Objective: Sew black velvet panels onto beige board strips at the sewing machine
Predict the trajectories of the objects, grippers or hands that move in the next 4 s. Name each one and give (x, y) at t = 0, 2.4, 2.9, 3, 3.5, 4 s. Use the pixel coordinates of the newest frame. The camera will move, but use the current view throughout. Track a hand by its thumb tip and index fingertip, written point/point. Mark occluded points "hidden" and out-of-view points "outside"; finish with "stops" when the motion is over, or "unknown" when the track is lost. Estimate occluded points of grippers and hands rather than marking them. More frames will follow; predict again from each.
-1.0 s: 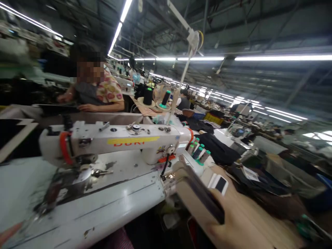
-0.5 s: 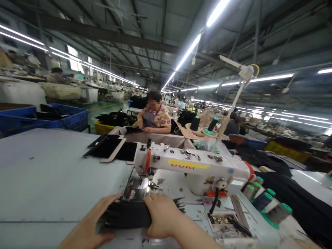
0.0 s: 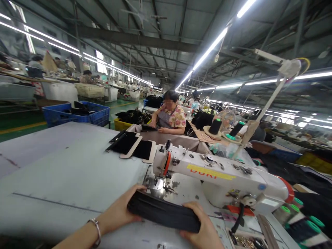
thick stack of beige board strips: (163, 212) hidden (124, 188) (124, 188) (113, 194) (123, 197)
small bunch of beige board strips: hidden hidden hidden hidden (132, 196) (125, 191)

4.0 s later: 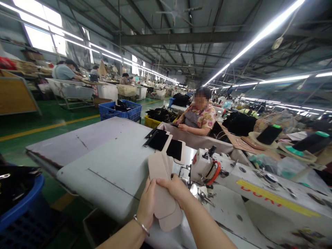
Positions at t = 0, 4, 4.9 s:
thick stack of beige board strips: (162, 194) (151, 178) (163, 176)
black fabric tie strip: hidden (181, 188) (157, 162)
left hand: (157, 179)/(155, 172) (152, 167)/(147, 168) (157, 162)/(161, 172)
right hand: (158, 179)/(165, 177) (180, 208)/(178, 187) (143, 200)/(144, 194)

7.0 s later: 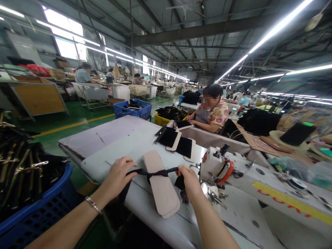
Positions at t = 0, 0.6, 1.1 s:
black fabric tie strip: (157, 173) (159, 175) (159, 164)
left hand: (137, 173)/(134, 173) (151, 159)/(153, 168) (170, 168)/(167, 172)
right hand: (181, 165)/(182, 175) (171, 154)/(172, 164) (168, 154)/(159, 156)

